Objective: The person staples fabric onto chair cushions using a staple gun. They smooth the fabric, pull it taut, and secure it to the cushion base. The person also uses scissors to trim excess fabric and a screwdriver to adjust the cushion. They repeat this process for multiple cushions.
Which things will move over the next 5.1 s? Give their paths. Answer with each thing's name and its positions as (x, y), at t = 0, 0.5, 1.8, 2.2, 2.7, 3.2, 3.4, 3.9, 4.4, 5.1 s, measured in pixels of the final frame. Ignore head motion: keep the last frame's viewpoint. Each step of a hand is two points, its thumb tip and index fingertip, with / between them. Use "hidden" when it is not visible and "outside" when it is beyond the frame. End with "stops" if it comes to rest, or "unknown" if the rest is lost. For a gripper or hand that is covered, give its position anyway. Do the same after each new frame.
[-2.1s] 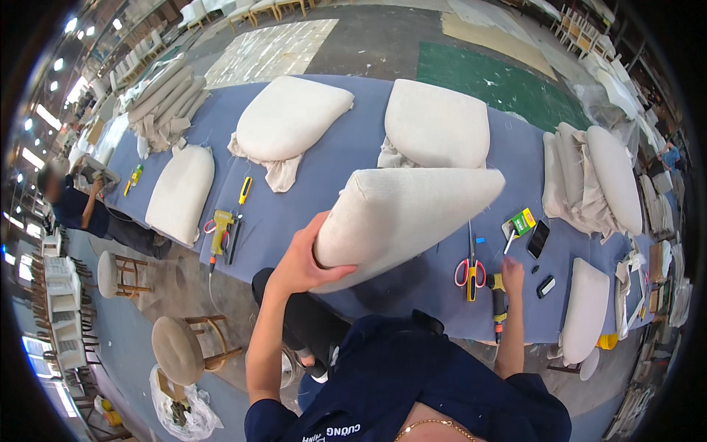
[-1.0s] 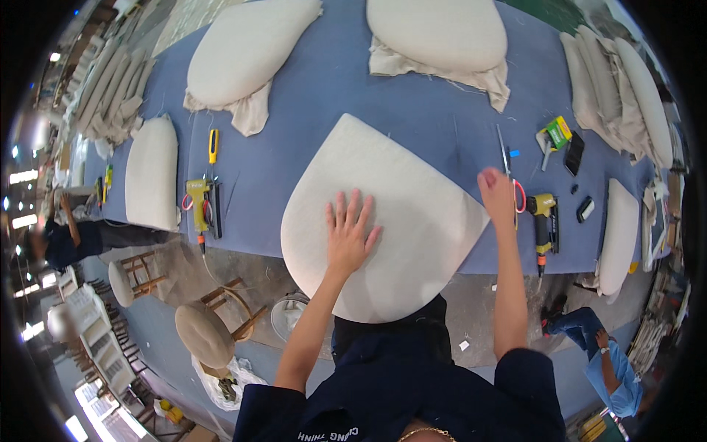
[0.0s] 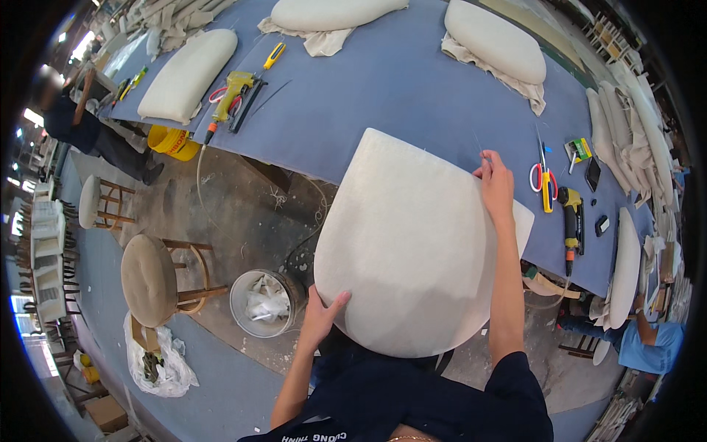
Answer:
thin metal needle tool: (482, 155) (415, 96) (441, 135) hidden hidden hidden hidden (364, 99) (435, 180) (509, 296)
left hand: (347, 293)/(322, 278) (386, 133)/(385, 136) (379, 123)/(386, 134) (400, 139)/(389, 137) (464, 209)/(462, 180) (338, 142)/(331, 122) (341, 143)/(333, 123) (338, 142)/(330, 122) (333, 143)/(328, 122) (464, 176)/(444, 166)
right hand: (485, 162)/(481, 159) (418, 104)/(411, 100) (408, 117)/(425, 135) (454, 88)/(459, 113) (487, 87)/(480, 102) (412, 113)/(417, 114) (372, 128)/(381, 124) (368, 132)/(374, 127) (393, 169)/(399, 172) (500, 292)/(498, 292)

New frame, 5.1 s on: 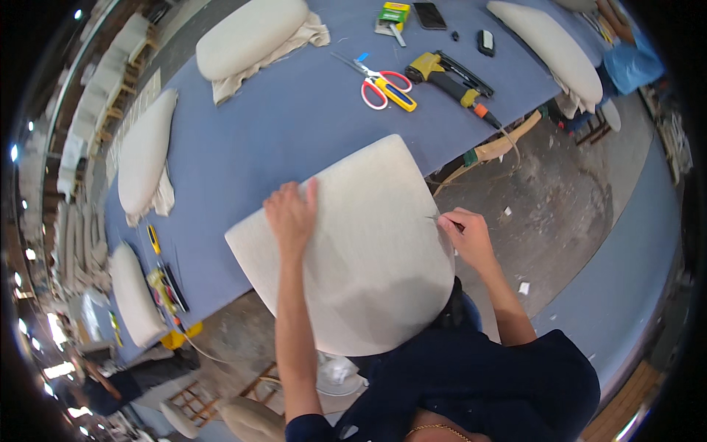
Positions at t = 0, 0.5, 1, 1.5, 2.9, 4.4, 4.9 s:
thin metal needle tool: (449, 222) (427, 160) (419, 159) (405, 116) hidden hidden hidden
left hand: (311, 182)/(296, 190) (399, 146)/(385, 135) (388, 133)/(383, 141) (387, 131)/(373, 140) (259, 202)/(255, 208) (364, 303)/(340, 289) (293, 309)/(286, 303)
right hand: (442, 222)/(443, 220) (424, 160)/(424, 165) (409, 155)/(411, 164) (397, 119)/(398, 115) (311, 172)/(334, 162) (350, 271)/(327, 248) (378, 211)/(384, 173)

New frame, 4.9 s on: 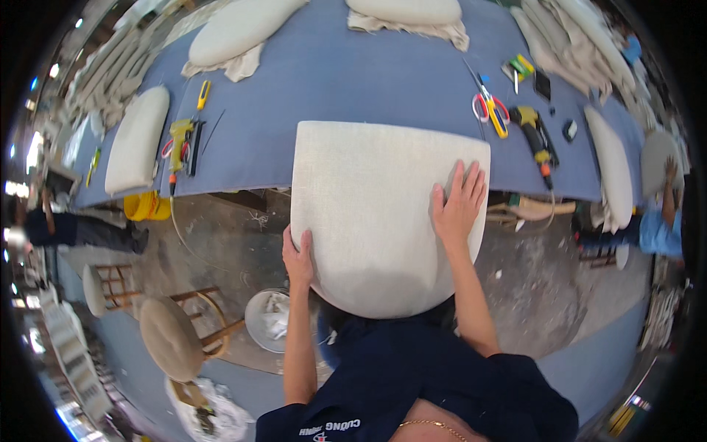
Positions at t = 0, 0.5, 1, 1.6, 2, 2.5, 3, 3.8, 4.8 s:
cream upholstered seat cushion: (387, 215) (384, 211) (384, 211) (384, 215) (383, 219) (384, 219) (381, 217) (386, 214) (370, 212)
left hand: (308, 230)/(299, 224) (313, 280)/(321, 273) (324, 385)/(360, 338) outside/(399, 441) (424, 385)/(446, 359) (432, 387)/(443, 361) (425, 332)/(411, 314) (368, 270)/(359, 276) (364, 264)/(370, 258)
right hand: (441, 188)/(465, 162) (445, 211)/(456, 184) (437, 204)/(444, 177) (435, 207)/(442, 178) (436, 205)/(442, 178) (435, 204)/(441, 178) (436, 205)/(442, 180) (438, 205)/(444, 178) (310, 175)/(294, 149)

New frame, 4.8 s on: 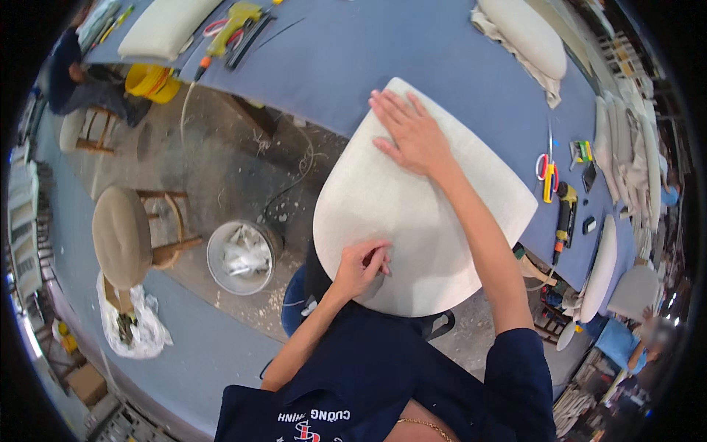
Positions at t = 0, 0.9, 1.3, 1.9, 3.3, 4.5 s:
cream upholstered seat cushion: (418, 204) (428, 203) (446, 203) (556, 176) (411, 127) (542, 19)
left hand: (380, 249)/(388, 245) (323, 193)/(316, 177) (344, 187)/(352, 184) (484, 335)/(545, 261) (324, 231)/(282, 190) (378, 102)/(379, 74)
right hand: (375, 134)/(373, 98) (463, 282)/(474, 271) (518, 283)/(511, 266) (545, 328)/(578, 251) (419, 253)/(409, 227) (474, 72)/(467, 69)

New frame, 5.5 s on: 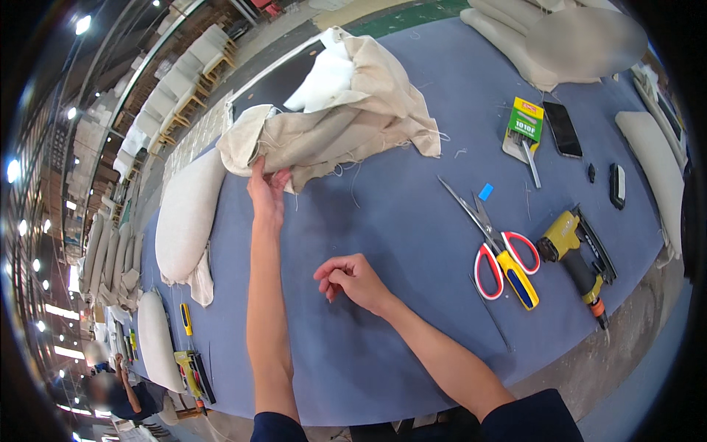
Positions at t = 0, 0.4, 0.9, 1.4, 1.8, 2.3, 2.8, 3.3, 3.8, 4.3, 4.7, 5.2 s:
cream upholstered seat cushion: (315, 102) (321, 96) (310, 88) stops
cream cushion with loose fabric: (188, 215) (188, 215) (188, 215) (191, 218) (195, 222) (165, 234) (263, 327) (341, 354) (415, 422) outside outside outside
left hand: (258, 158)/(268, 156) (267, 145)/(276, 137) (284, 192)/(277, 181) (206, 280)/(203, 271) (180, 268)/(179, 253) unknown
right hand: (330, 275)/(316, 278) (329, 272)/(315, 275) (344, 261)/(330, 264) (344, 259)/(331, 263) (342, 257)/(331, 261) (362, 243)/(350, 216) (393, 207)/(364, 214) (492, 200)/(447, 204) (681, 255)/(570, 134) unknown

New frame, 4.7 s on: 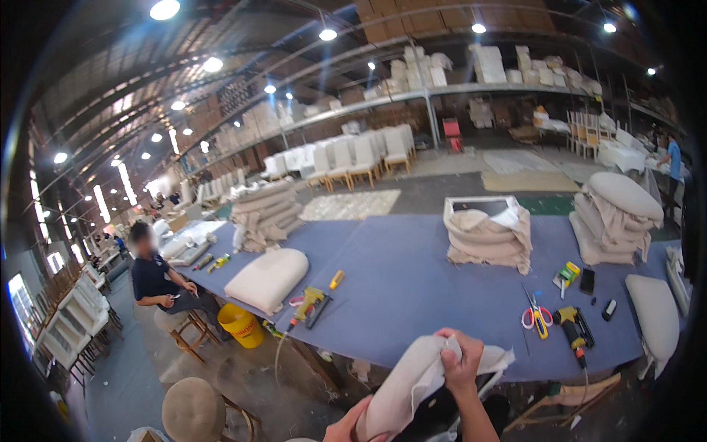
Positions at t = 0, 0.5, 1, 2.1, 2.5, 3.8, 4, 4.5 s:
cream cushion with loose fabric: (420, 389) (393, 347) (439, 314) (379, 344) (388, 352) (362, 401) (358, 391) (363, 376)
yellow-handled screwdriver: (537, 314) (537, 314) (537, 314) (524, 346) (473, 387) (485, 395) (470, 401) (443, 413)
left hand: (389, 439)/(372, 400) (407, 350)/(413, 327) (394, 352)/(403, 336) (395, 357)/(410, 336) (397, 361)/(413, 338) (421, 357)/(422, 325) (414, 354)/(417, 326) (408, 358)/(416, 331)
right hand: (441, 353)/(437, 339) (419, 356)/(423, 345) (435, 359)/(437, 347) (521, 384)/(527, 372) (506, 416)/(515, 393) (478, 398)/(483, 395) (468, 402)/(469, 407) (446, 414)/(442, 428)

